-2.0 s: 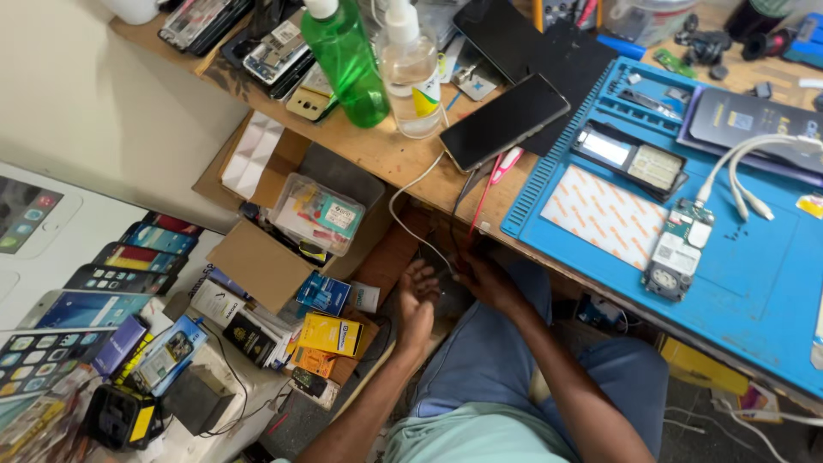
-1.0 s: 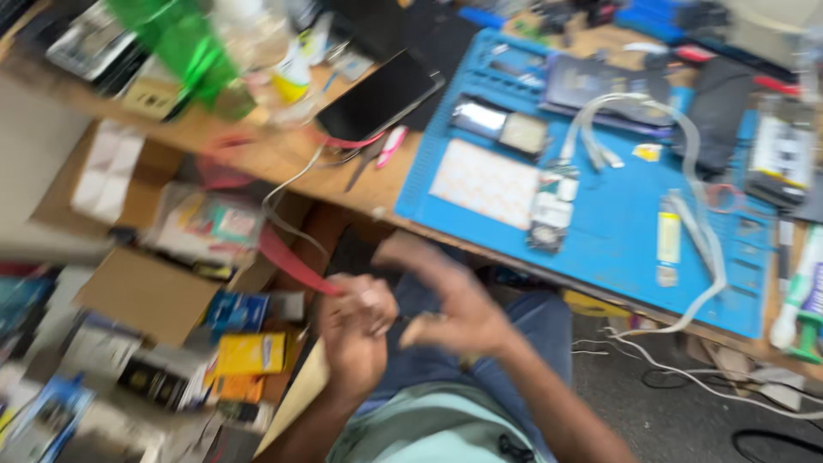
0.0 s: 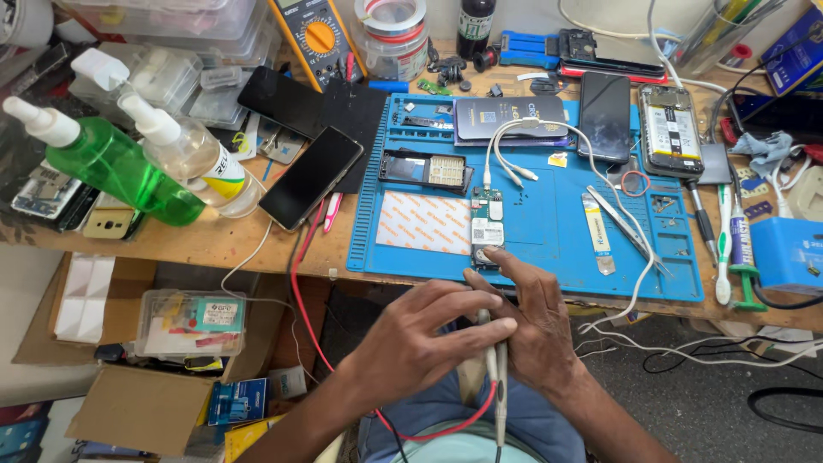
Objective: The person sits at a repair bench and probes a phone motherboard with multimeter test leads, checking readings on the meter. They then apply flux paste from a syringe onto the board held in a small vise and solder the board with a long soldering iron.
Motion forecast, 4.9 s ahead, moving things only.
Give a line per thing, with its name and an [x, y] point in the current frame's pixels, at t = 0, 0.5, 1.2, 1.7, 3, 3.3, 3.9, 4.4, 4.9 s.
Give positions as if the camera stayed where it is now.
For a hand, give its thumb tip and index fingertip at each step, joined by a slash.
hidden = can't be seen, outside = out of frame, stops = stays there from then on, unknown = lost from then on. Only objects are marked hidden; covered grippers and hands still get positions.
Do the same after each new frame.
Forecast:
red multimeter test probe: [489, 350] [387, 192] [443, 199] [453, 198] [464, 189] [442, 197] [450, 216] [455, 220] [457, 221]
black multimeter test probe: [502, 373] [568, 282] [562, 221] [560, 223] [558, 216] [564, 229] [541, 231] [537, 232] [534, 233]
left hand: [476, 350]/[503, 327] [409, 195]/[396, 179] [484, 203]/[476, 198] [488, 200]/[482, 199] [488, 195]/[478, 192] [480, 193]/[475, 186] [474, 206]/[471, 194] [474, 211]/[474, 192] [474, 212]/[474, 195]
right hand: [473, 321]/[472, 278] [536, 229]/[543, 209] [515, 216]/[516, 202] [513, 218]/[513, 205] [513, 207]/[518, 195] [522, 214]/[528, 197] [500, 216]/[501, 198] stops

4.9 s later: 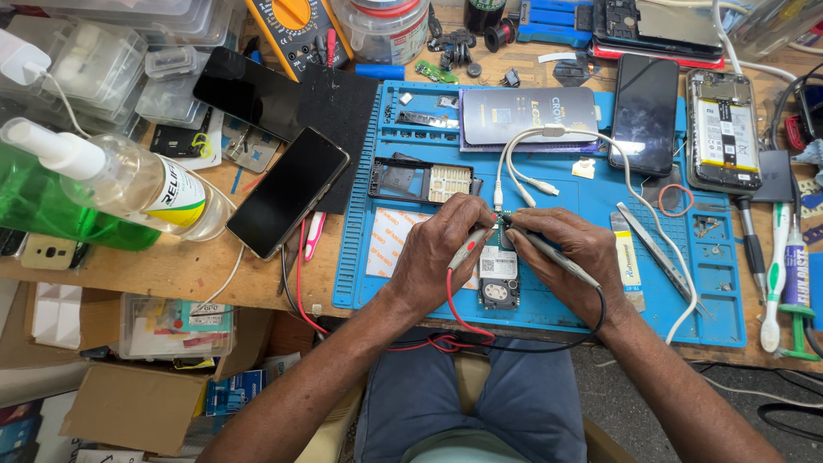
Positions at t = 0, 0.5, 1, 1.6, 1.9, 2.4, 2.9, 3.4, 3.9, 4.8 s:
black multimeter test probe: [558, 257] [572, 211] [567, 223] [563, 224] [560, 225] [559, 225] [560, 225] [558, 226] [547, 230] [548, 215]
right hand: [512, 240]/[515, 220] [529, 217]/[528, 207] [521, 222]/[522, 211] [518, 223]/[519, 210] [517, 223]/[517, 210] [516, 224]/[516, 211] [516, 222]/[517, 211] [514, 226]/[516, 212] [510, 227]/[511, 211] [512, 220]/[515, 202]

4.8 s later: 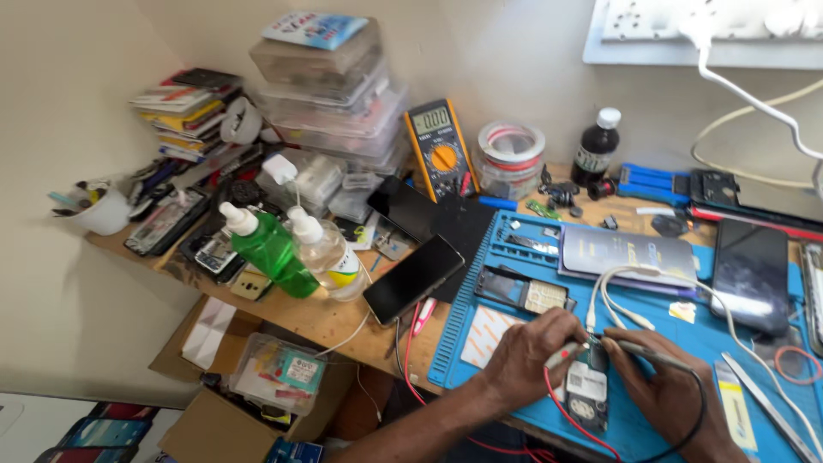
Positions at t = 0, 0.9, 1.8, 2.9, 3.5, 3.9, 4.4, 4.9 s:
red multimeter test probe: [564, 354] [564, 360] [563, 365] [568, 349] [568, 350] [552, 348] [556, 339] [558, 342]
black multimeter test probe: [649, 355] [664, 363] [658, 366] [647, 349] [649, 351] [682, 355] [676, 362] [675, 365]
right hand: [609, 351]/[612, 334] [617, 350]/[619, 338] [612, 356]/[613, 341] [608, 344]/[611, 327] [609, 346]/[612, 327] [636, 345]/[636, 337] [625, 352]/[624, 343] [623, 356]/[623, 348]

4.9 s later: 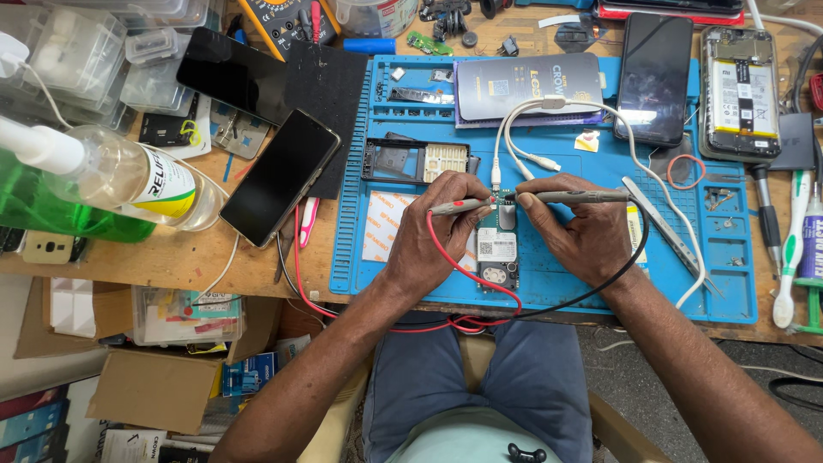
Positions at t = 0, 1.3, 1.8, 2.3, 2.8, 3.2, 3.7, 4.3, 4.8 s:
red multimeter test probe: [460, 206] [465, 205] [468, 194] [470, 185] [473, 187] [470, 191] [463, 202] stops
black multimeter test probe: [574, 197] [567, 196] [564, 184] [556, 177] [555, 177] [563, 181] [573, 192] [567, 188] [566, 186]
right hand: [525, 200]/[525, 192] [520, 200]/[520, 194] [522, 194]/[526, 182] [518, 185]/[523, 182] [518, 187]/[521, 183] [522, 187]/[530, 177] [524, 195]/[526, 192] stops

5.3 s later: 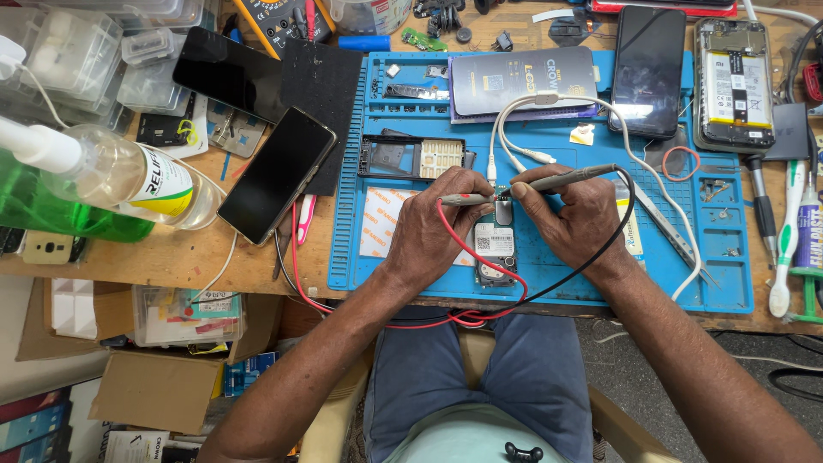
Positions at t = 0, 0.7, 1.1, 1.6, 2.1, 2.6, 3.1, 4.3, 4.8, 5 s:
red multimeter test probe: [467, 199] [475, 199] [475, 191] [463, 202] [456, 232] [459, 233] [459, 229] hidden hidden hidden
black multimeter test probe: [563, 179] [553, 173] [552, 167] [574, 179] [579, 214] [576, 213] [588, 208] hidden hidden hidden
phone motherboard: [495, 240] [495, 240] [495, 240] [495, 240] [495, 240] [495, 240] [495, 240] [490, 231] [571, 134] [569, 165]
white multi-head charging cable: [545, 99] [545, 99] [545, 99] [545, 99] [545, 99] [545, 99] [545, 99] [545, 99] [716, 4] [653, 158]
left hand: [494, 207]/[486, 195] [487, 208]/[486, 193] [484, 201]/[483, 187] [493, 206]/[490, 192] [494, 219]/[491, 211] [495, 222]/[493, 214] [495, 218]/[492, 209] [437, 442]/[477, 434] outside outside
right hand: [517, 190]/[520, 185] [517, 185]/[522, 175] [519, 178]/[521, 164] [526, 183]/[529, 180] [531, 207]/[529, 197] [528, 208]/[528, 199] [538, 198]/[537, 194] [497, 221]/[468, 211] [661, 107]/[638, 96] outside

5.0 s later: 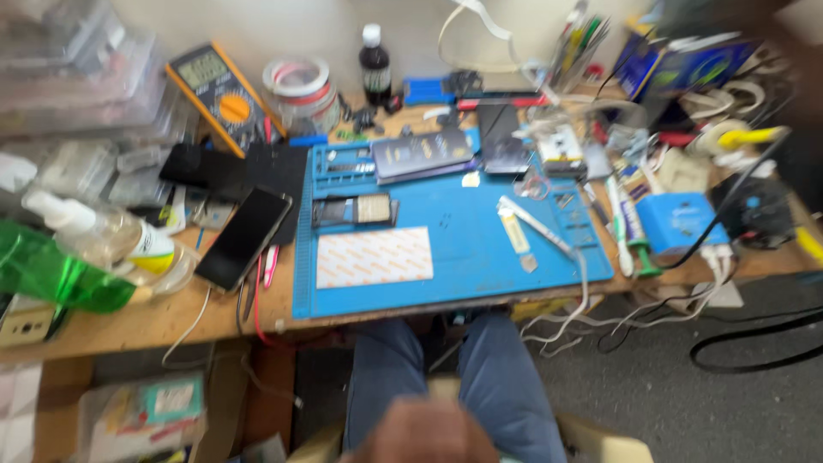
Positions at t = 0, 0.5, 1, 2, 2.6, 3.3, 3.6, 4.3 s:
phone motherboard: [459, 200] [473, 249] [418, 290] [428, 251] [431, 259] stops
white multi-head charging cable: [499, 180] [492, 389] [467, 371] [568, 318] stops
left hand: [472, 450]/[497, 412] [443, 349]/[447, 319] [426, 320]/[433, 302] [426, 262]/[437, 252] [430, 273]/[438, 261] stops
right hand: [664, 116]/[654, 88] [489, 266]/[479, 260] [464, 343]/[463, 338] [634, 379]/[633, 366] [459, 289]/[451, 278] [455, 290]/[451, 281] [460, 281]/[458, 265] [447, 276]/[452, 279]

